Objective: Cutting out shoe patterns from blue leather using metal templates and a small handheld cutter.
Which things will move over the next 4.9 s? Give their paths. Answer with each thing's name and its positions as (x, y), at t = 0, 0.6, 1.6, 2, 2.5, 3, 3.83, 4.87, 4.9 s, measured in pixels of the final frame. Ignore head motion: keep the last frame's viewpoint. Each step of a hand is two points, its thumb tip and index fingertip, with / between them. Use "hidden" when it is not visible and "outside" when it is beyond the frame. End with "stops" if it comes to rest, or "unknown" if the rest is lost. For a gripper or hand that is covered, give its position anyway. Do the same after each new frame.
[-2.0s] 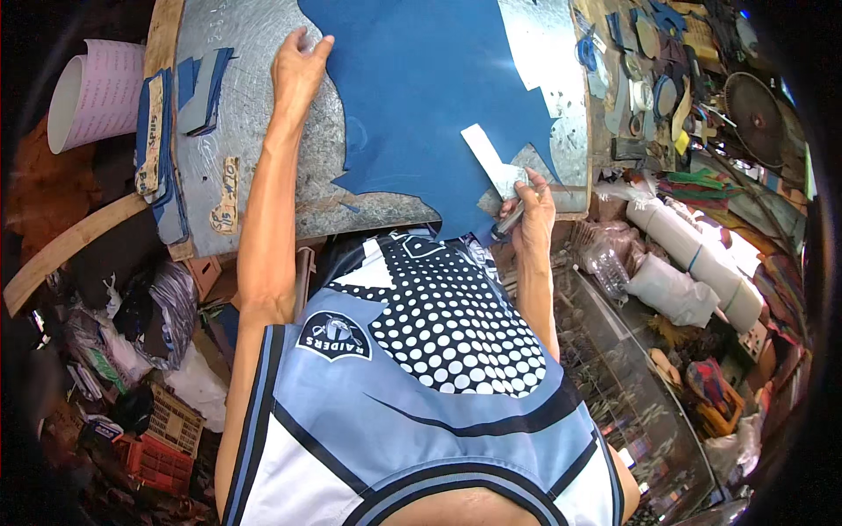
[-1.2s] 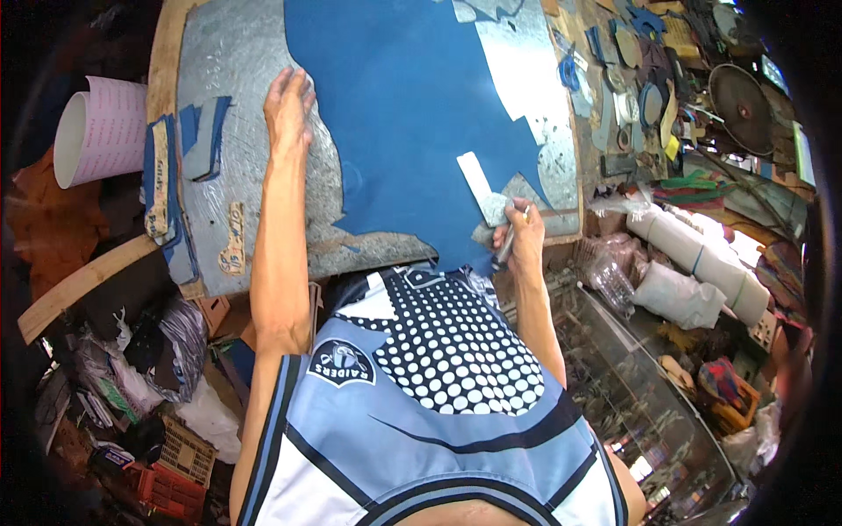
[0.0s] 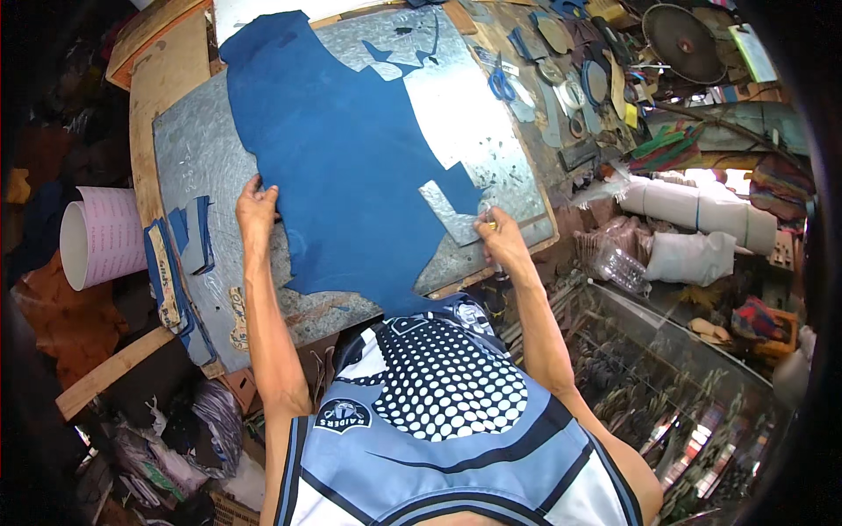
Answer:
large blue leather hide: (342, 158) (342, 172) (350, 167) (360, 183) (360, 183) (356, 178) (349, 179) stops
L-shaped metal template: (451, 216) (473, 218) (482, 214) (476, 210) (477, 205) (488, 198) (472, 221) (498, 188) (496, 187)
small handheld cutter: (492, 231) (508, 268) (518, 252) (511, 253) (509, 256) (508, 252) (500, 272) (531, 214) (530, 215)
left hand: (275, 186)/(258, 174) (270, 195)/(255, 183) (314, 234)/(311, 236) (315, 269)/(311, 270) (316, 266)/(310, 274) (311, 262)/(307, 275) (295, 270)/(288, 279) (202, 316)/(192, 315) (197, 315)/(185, 314)
right hand: (480, 222)/(483, 222) (493, 236)/(496, 237) (508, 214)/(509, 213) (501, 217)/(503, 218) (501, 216)/(503, 215) (508, 213)/(510, 215) (497, 234)/(500, 235) (512, 176)/(511, 173) (511, 176)/(510, 173)

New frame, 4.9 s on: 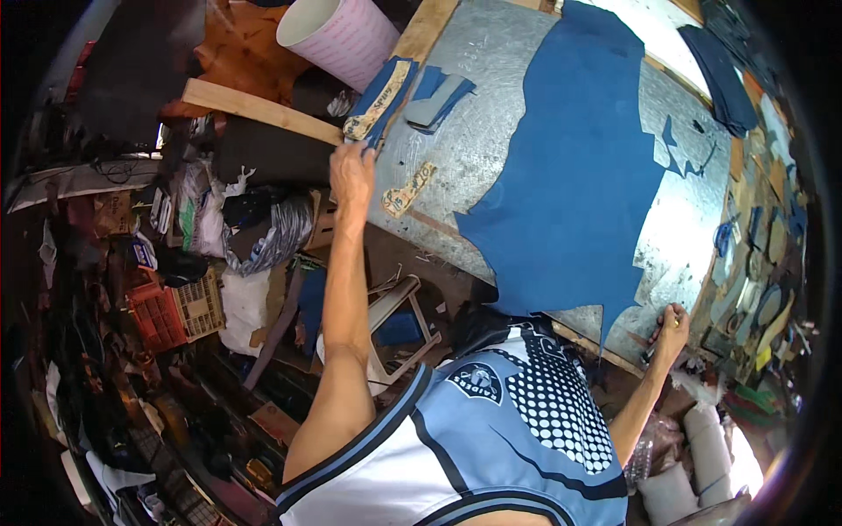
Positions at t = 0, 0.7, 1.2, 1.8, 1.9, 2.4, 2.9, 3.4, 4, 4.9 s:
large blue leather hide: (576, 178) (576, 178) (576, 178) (576, 178) (576, 178) (571, 204) (581, 197) (589, 198) (580, 185) (587, 188)
L-shaped metal template: (654, 302) (666, 294) (669, 286) stops
curved metal template: (731, 294) (731, 294) (731, 294) (731, 294) (731, 294) (731, 294) (746, 301) (724, 335) (621, 252) (616, 255)
small handheld cutter: (653, 346) (667, 342) (670, 311) (721, 314) (719, 307) (714, 298) (737, 320) (733, 368) (631, 304) (607, 335)
left hand: (374, 152)/(365, 142) (387, 125)/(368, 107) (366, 123)/(351, 106) (438, 127)/(417, 104) (519, 163)/(506, 132) (576, 348)/(597, 314) (535, 318)/(553, 293) (560, 285)/(571, 264) (611, 246)/(627, 203) (604, 255)/(624, 210)
right hand: (671, 306)/(671, 304) (679, 312)/(680, 311) (664, 304)/(666, 306) (709, 306)/(714, 319) (711, 305)/(716, 317) (710, 302)/(715, 306) (735, 322)/(739, 328) (727, 358)/(729, 356) (623, 302)/(626, 301) (601, 334)/(619, 309)

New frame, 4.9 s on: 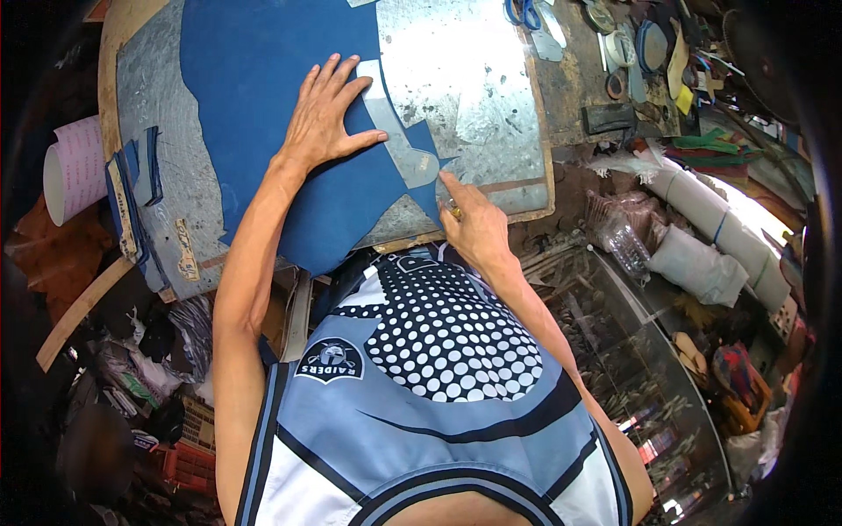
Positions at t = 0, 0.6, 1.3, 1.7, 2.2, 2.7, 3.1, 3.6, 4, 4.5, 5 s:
large blue leather hide: (276, 118) (269, 113) (276, 124) (271, 153) stops
curved metal template: (393, 128) (393, 129) (393, 130) (385, 128) hidden hidden hidden hidden hidden (365, 79) (388, 134)
small handheld cutter: (453, 208) (447, 210) (466, 228) (400, 164) (381, 87) (378, 85) (378, 85) (381, 91) (391, 108) (402, 141) (425, 191)
left hand: (382, 137)/(368, 79) (386, 139)/(370, 78) (383, 135)/(370, 76) (415, 109)/(381, 93) (466, 91)/(414, 71) (467, 97)/(418, 70) (468, 99)/(428, 69) (473, 96)/(443, 74) (455, 89)/(426, 76) (379, 129)/(400, 102) (381, 135)/(393, 105)
right hand: (446, 212)/(444, 173) (446, 219)/(443, 179) (465, 222)/(457, 212) (403, 177)/(398, 147) (375, 89)/(382, 75) (374, 85)/(380, 72) (372, 90)/(379, 74) (374, 94)/(382, 78) (387, 114)/(397, 100) (398, 144)/(401, 123) (423, 196)/(422, 173)

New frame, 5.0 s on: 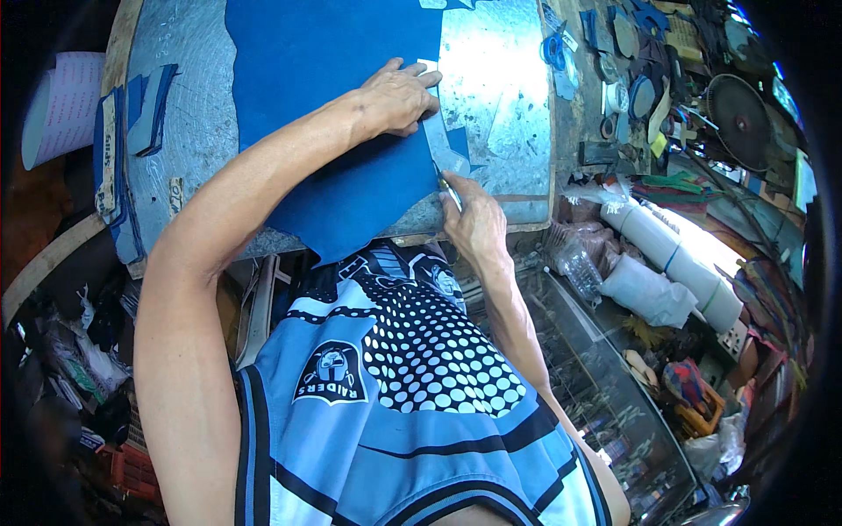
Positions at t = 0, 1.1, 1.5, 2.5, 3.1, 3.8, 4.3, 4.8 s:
curved metal template: (437, 131) (437, 136) (424, 128) (426, 128) (391, 123) (383, 121) (391, 124) (392, 122)
small handheld cutter: (450, 192) (532, 230) (472, 188) (481, 165) (612, 174) (589, 170) (573, 167) (581, 171)
left hand: (412, 133)/(428, 107) (423, 147)/(419, 100) (425, 151)/(408, 110) (428, 149)/(410, 102) (388, 155)/(384, 81) (383, 155)/(378, 74) (393, 157)/(384, 75) (395, 157)/(386, 74)
right hand: (449, 196)/(449, 175) (525, 238)/(534, 223) (467, 194)/(470, 166) (474, 172)/(471, 145) (607, 180)/(613, 166) (588, 181)/(587, 165) (583, 181)/(583, 166) (578, 182)/(579, 165)

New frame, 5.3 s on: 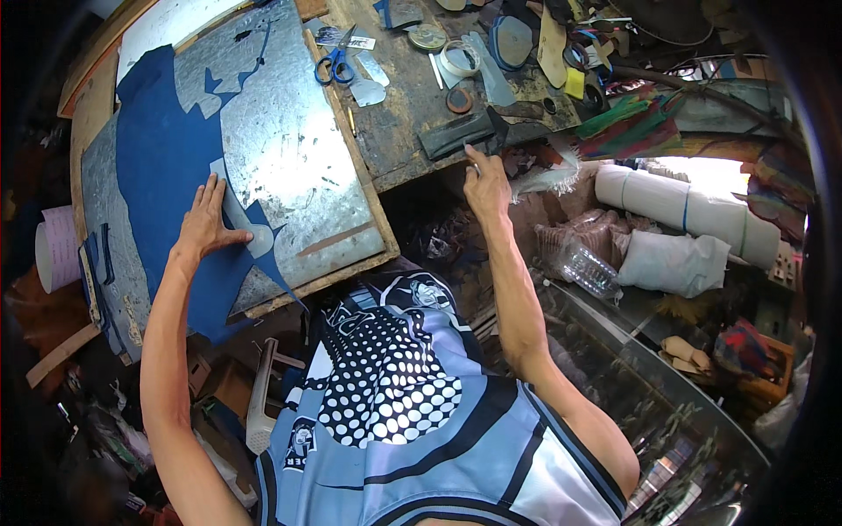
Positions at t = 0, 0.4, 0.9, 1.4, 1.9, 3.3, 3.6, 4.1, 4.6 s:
small handheld cutter: (472, 163) (472, 167) (460, 171) (444, 176) (470, 167) (491, 142) (464, 167) (458, 158) (454, 158)
right hand: (464, 174)/(458, 154) (456, 176)/(450, 157) (462, 174)/(456, 155) (458, 175)/(450, 157) (461, 173)/(454, 156) (487, 162)/(487, 142) (463, 176)/(465, 157) (460, 164)/(461, 149) (459, 163)/(460, 148)

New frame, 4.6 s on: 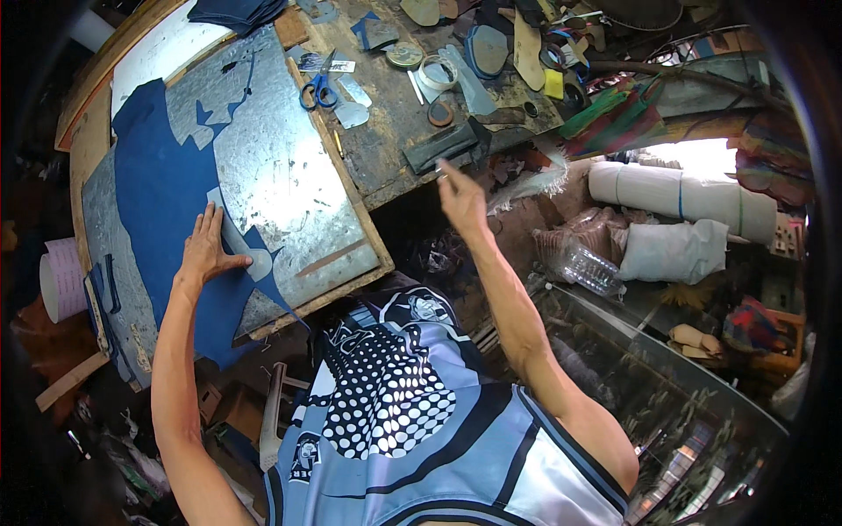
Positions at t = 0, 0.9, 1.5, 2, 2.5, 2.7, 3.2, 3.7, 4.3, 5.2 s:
small handheld cutter: (442, 171) (453, 166) (438, 174) (455, 164) (454, 164) (457, 165) (440, 170) (430, 183) (447, 167) (466, 157)
right hand: (447, 176)/(447, 161) (445, 181)/(445, 164) (446, 179)/(446, 163) (448, 176)/(448, 160) (450, 174)/(451, 158) (449, 177)/(448, 160) (448, 177)/(449, 160) (441, 183)/(440, 166) (448, 178)/(448, 161) (467, 169)/(468, 152)

